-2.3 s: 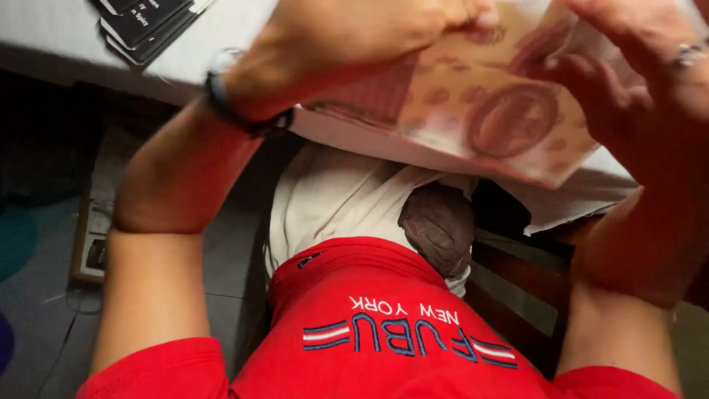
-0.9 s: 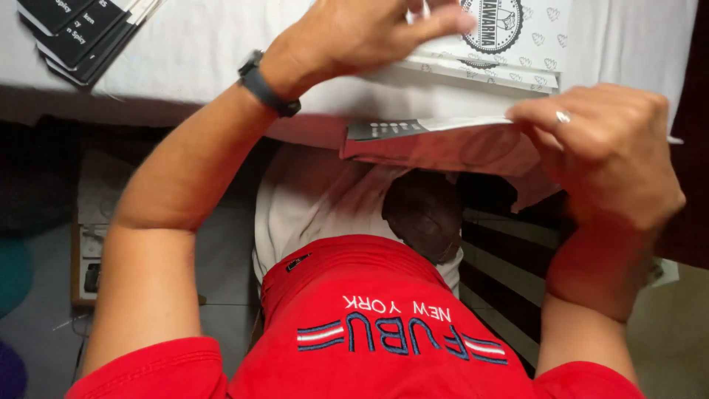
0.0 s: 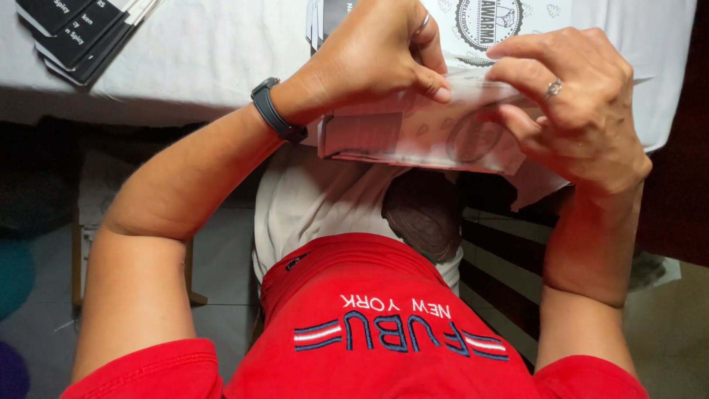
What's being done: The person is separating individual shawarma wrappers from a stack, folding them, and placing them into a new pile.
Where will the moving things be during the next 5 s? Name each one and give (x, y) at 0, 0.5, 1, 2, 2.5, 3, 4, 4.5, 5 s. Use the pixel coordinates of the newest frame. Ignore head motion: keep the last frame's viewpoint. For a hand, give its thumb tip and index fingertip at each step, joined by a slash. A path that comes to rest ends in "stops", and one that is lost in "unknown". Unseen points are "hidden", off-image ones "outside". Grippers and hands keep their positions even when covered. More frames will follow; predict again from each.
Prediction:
bunch of printed shawarma wrappers: (449, 127) (467, 188) (472, 179) (448, 121) (474, 189) (453, 156) (446, 129) (481, 181) (447, 139)
right hand: (490, 91)/(496, 73) (548, 241)/(544, 232) (562, 160)/(547, 173) (471, 118)/(509, 80) (578, 250)/(550, 250) (555, 121)/(534, 145) (515, 98)/(535, 116) (586, 229)/(578, 231) (526, 120)/(534, 129)

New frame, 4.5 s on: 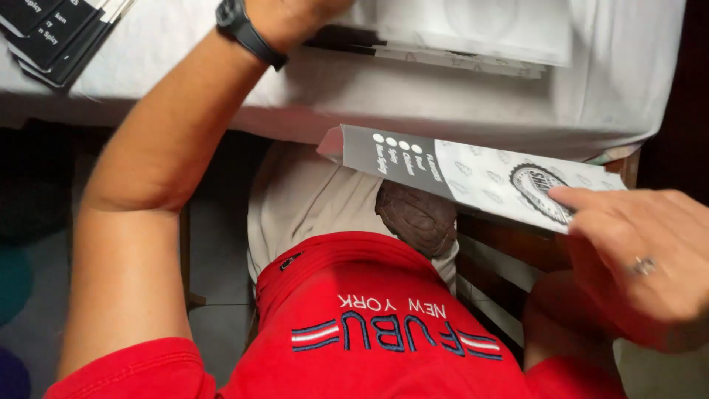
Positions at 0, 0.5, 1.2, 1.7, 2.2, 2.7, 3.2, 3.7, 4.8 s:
bunch of printed shawarma wrappers: (476, 180) (442, 136) (433, 119) (503, 184) (454, 130) (435, 120) (494, 174) (445, 156) hidden
right hand: (583, 228)/(575, 230) (521, 115)/(530, 125) (477, 94)/(512, 77) (564, 217)/(573, 204) (498, 97)/(525, 79) (471, 103)/(514, 70) (575, 260)/(563, 242) (513, 115)/(532, 118) unknown

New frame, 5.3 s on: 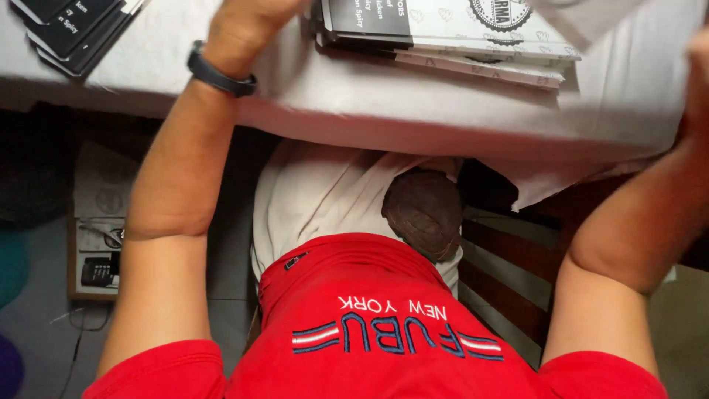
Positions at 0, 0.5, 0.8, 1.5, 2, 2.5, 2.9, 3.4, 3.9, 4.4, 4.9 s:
pile of folded shawarma wrappers: (443, 33) (449, 26) (452, 28) (470, 24) (481, 16) (478, 18) (468, 13) (466, 14) (475, 20) (464, 23) (456, 23)
right hand: (678, 29)/(671, 64) (483, 103)/(560, 74) (495, 87)/(526, 36) (420, 118)/(433, 82) (398, 113)/(427, 64) (397, 114)/(428, 62) (398, 120)/(426, 70) (399, 115)/(425, 71) (398, 115)/(430, 57) (487, 101)/(504, 67) (543, 70)/(557, 57)

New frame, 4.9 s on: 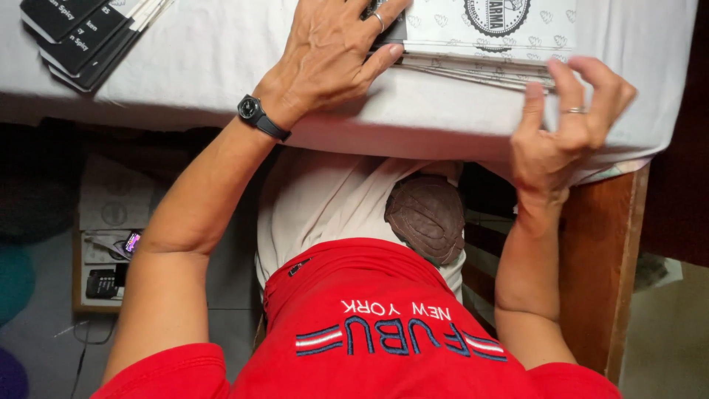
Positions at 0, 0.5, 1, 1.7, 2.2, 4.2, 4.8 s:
pile of folded shawarma wrappers: (449, 31) (431, 37) (443, 35) (446, 35) (435, 39) stops
bunch of printed shawarma wrappers: hidden hidden hidden hidden hidden (478, 22) (468, 85)
left hand: (402, 47)/outside (410, 48)/outside (381, 77)/(372, 22) (387, 58)/(377, 23) (416, 46)/outside (387, 24)/(366, 38) (443, 93)/(427, 83)
right hand: (535, 74)/(548, 61) (441, 52)/(438, 3) (482, 85)/(514, 35) (482, 85)/(491, 19) (437, 39)/outside (531, 73)/(560, 28) (479, 66)/(504, 59)

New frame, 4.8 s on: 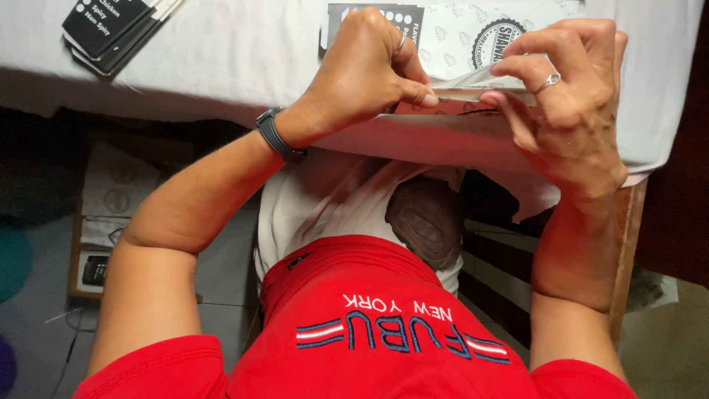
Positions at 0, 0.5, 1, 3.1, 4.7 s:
bunch of printed shawarma wrappers: (465, 98) (460, 197) (482, 241) (460, 165) (464, 184)
left hand: (442, 104)/(427, 94) (449, 25)/(437, 24) unknown
right hand: (477, 80)/(500, 75) (549, 274)/(537, 265) (589, 225)/(554, 215) (530, 146)/(529, 158) (575, 138)/(554, 180)

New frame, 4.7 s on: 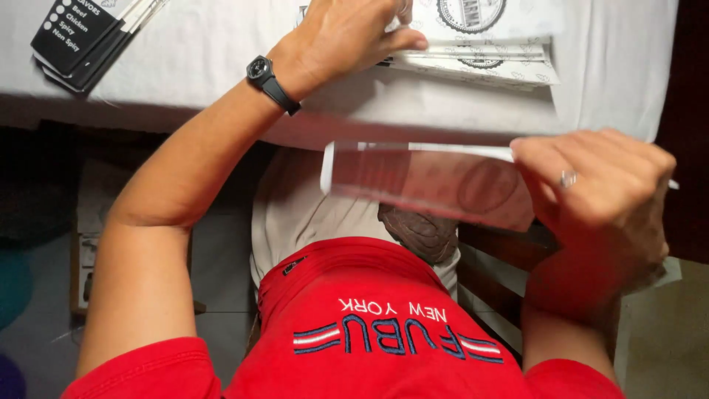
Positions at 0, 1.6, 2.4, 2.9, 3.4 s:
bunch of printed shawarma wrappers: (449, 183) (471, 186) (447, 135) (493, 154) (461, 136)
left hand: (421, 45)/(395, 24) (419, 36)/(390, 24) (443, 111)/(430, 97) unknown
right hand: (555, 130)/(537, 174) (550, 152)/(537, 153) (473, 115)/(502, 91) (575, 207)/(546, 224) (507, 118)/(526, 128)

